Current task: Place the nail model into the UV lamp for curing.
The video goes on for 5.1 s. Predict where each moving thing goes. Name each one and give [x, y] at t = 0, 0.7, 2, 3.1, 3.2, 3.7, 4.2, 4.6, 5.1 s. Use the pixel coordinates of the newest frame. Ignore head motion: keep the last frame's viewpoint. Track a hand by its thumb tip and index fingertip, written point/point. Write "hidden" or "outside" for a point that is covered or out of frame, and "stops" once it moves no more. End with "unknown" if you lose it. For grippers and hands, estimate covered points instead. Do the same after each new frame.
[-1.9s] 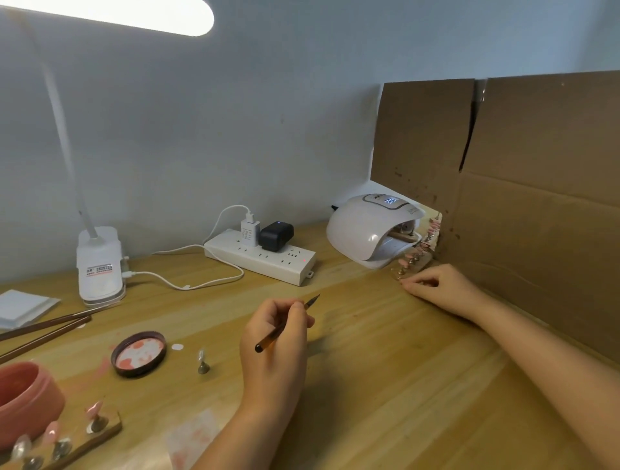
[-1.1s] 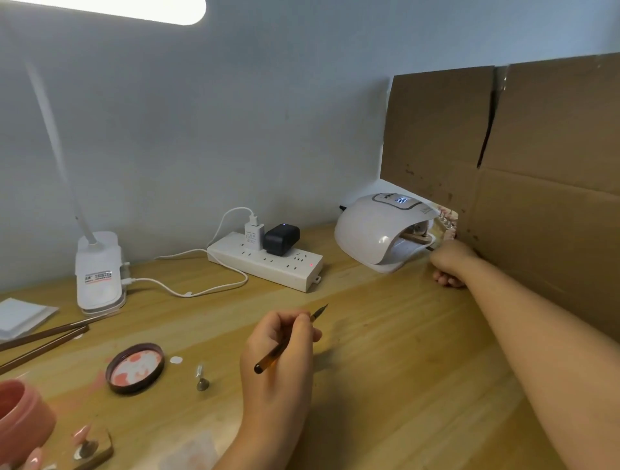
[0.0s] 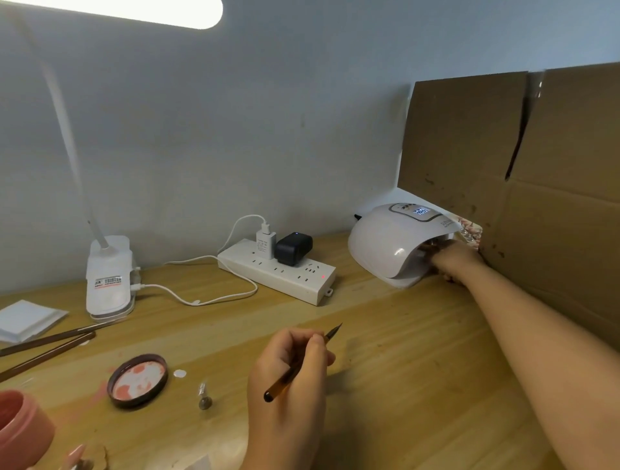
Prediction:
brown nail art brush: [300, 364] [300, 364] [301, 361] [298, 359] [297, 359] [298, 358] [298, 361] [291, 356] outside
wooden strip with painted nail models: [428, 247] [427, 248] [428, 249] [435, 262] [455, 267] [447, 273] [462, 253] [468, 254] [468, 254]
left hand: [317, 334]/[330, 338] [316, 334]/[329, 338] [315, 333]/[329, 341] [315, 331]/[330, 346] [319, 326]/[331, 342] [313, 331]/[326, 341] [314, 332]/[329, 343] [307, 328]/[320, 338] outside
right hand: [431, 255]/[435, 260] [428, 240]/[437, 252] [417, 257]/[414, 251] [435, 278]/[464, 292] [449, 284]/[482, 301] [432, 306]/[420, 296] [455, 281]/[456, 293] [440, 286]/[435, 272] [213, 334]/[234, 349]

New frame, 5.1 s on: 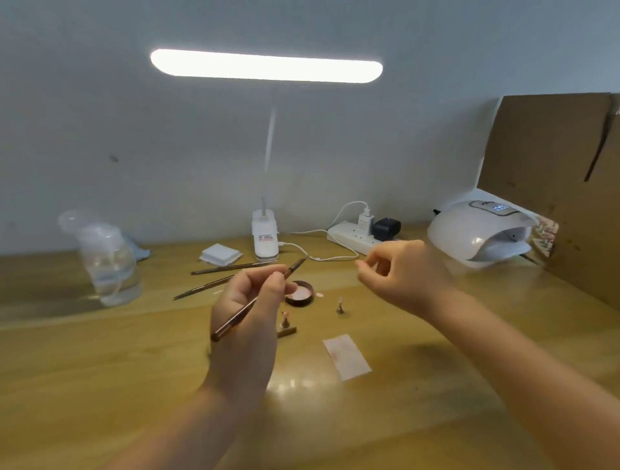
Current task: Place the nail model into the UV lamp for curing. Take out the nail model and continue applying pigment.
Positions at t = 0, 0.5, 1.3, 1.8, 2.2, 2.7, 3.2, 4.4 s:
brown nail art brush: [258, 300] [154, 302] [218, 230] [222, 254] [171, 247] [221, 262] [173, 265] [176, 343]
nail tip on metal stand: [253, 329] [253, 329] [253, 329] [253, 329] [253, 329] [253, 329] [253, 325] [262, 285]
left hand: [278, 272]/[288, 268] [170, 286]/[180, 290] [229, 235]/[223, 251] [232, 263]/[227, 273] [186, 246]/[193, 255] [242, 267]/[235, 282] [188, 262]/[193, 271] [205, 319]/[219, 299]
right hand: [355, 262]/[366, 273] [301, 320]/[305, 303] [284, 323]/[296, 319] [281, 322]/[294, 320] [269, 333]/[282, 341] [247, 332]/[256, 330] [246, 326]/[260, 331] [260, 291]/[259, 276]

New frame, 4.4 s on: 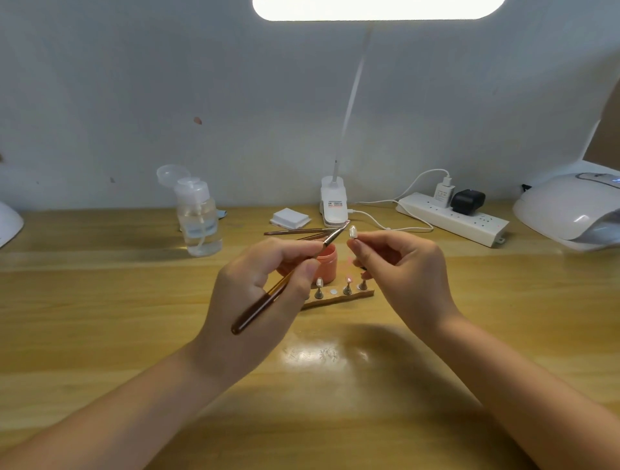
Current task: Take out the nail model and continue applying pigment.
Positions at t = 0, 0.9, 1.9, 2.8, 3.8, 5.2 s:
brown nail art brush: [289, 279] [279, 294] [288, 283] [277, 214] [260, 210] [290, 297]
nail tip on metal stand: [355, 239] [352, 243] [350, 244] [355, 258] [344, 265] [347, 259]
left hand: [317, 258]/[328, 242] [306, 268]/[321, 264] [318, 262]/[332, 253] [300, 208]/[307, 218] [268, 205]/[271, 218] [318, 279]/[326, 273]
right hand: [352, 246]/[352, 230] [351, 246]/[347, 236] [349, 251]/[345, 241] [352, 264]/[351, 260] [342, 272]/[339, 266] [347, 267]/[345, 255]

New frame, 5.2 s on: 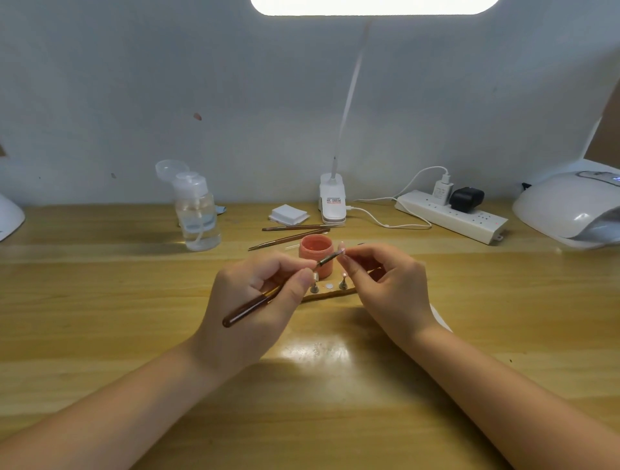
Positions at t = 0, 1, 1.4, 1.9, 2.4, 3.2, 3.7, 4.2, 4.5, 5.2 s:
brown nail art brush: [283, 288] [279, 284] [284, 287] [276, 297] [262, 218] [274, 200] [243, 202] [284, 266] [288, 266] [292, 276]
nail tip on metal stand: [343, 253] [341, 255] [342, 254] [342, 254] [341, 253] [341, 253] [345, 243] [353, 234] stops
left hand: [311, 270]/[320, 265] [307, 262]/[312, 259] [309, 268]/[318, 264] [306, 273]/[314, 275] [289, 213]/[295, 228] [280, 204]/[287, 210] [255, 191]/[266, 198] [321, 243]/[321, 242] [326, 249]/[330, 243] [330, 255]/[330, 250]
right hand: [343, 261]/[341, 249] [340, 259]/[336, 250] [341, 260]/[338, 252] [343, 260]/[340, 251] [343, 260]/[340, 252] [341, 260]/[340, 252] [344, 251]/[341, 244] [348, 242]/[347, 232] [349, 241]/[348, 232] [352, 239]/[351, 227]

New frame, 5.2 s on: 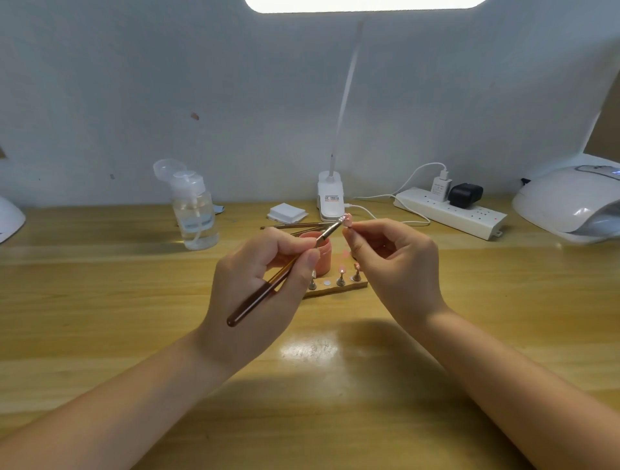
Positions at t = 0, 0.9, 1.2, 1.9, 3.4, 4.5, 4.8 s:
brown nail art brush: [287, 270] [285, 270] [282, 281] [277, 265] [275, 283] [277, 256] [270, 262]
left hand: [324, 249]/[324, 244] [321, 243]/[322, 238] [318, 250]/[325, 254] [305, 238]/[309, 235] [312, 252]/[320, 258] [307, 226]/[309, 230] [301, 231]/[307, 239]

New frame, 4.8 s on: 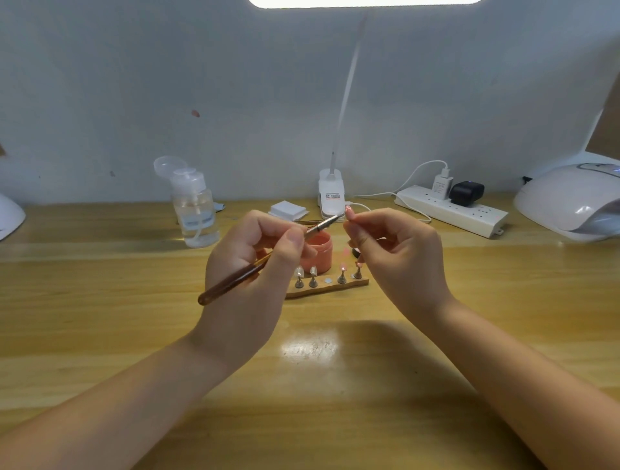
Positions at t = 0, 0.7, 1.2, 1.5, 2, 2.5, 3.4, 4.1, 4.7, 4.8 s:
brown nail art brush: [271, 259] [268, 259] [276, 253] [276, 251] [273, 265] [273, 265] [252, 248] [262, 261] [264, 266] [266, 266]
nail tip on metal stand: [351, 217] [351, 217] [351, 216] [351, 215] [350, 216] [350, 217] [355, 227] [329, 274] [335, 276] [336, 275]
left hand: [302, 227]/[309, 236] [296, 230]/[306, 240] [303, 224]/[309, 225] [306, 223]/[311, 225] [312, 235]/[314, 242] [306, 234]/[313, 244] [272, 220]/[280, 232] [277, 240]/[283, 244] [282, 241]/[288, 246] [284, 243]/[290, 246]
right hand: [347, 225]/[346, 214] [348, 225]/[347, 214] [351, 222]/[348, 211] [350, 224]/[348, 211] [349, 224]/[347, 214] [348, 227]/[348, 216] [350, 232]/[351, 232] [328, 270]/[326, 267] [323, 273]/[335, 278] [328, 272]/[337, 277]

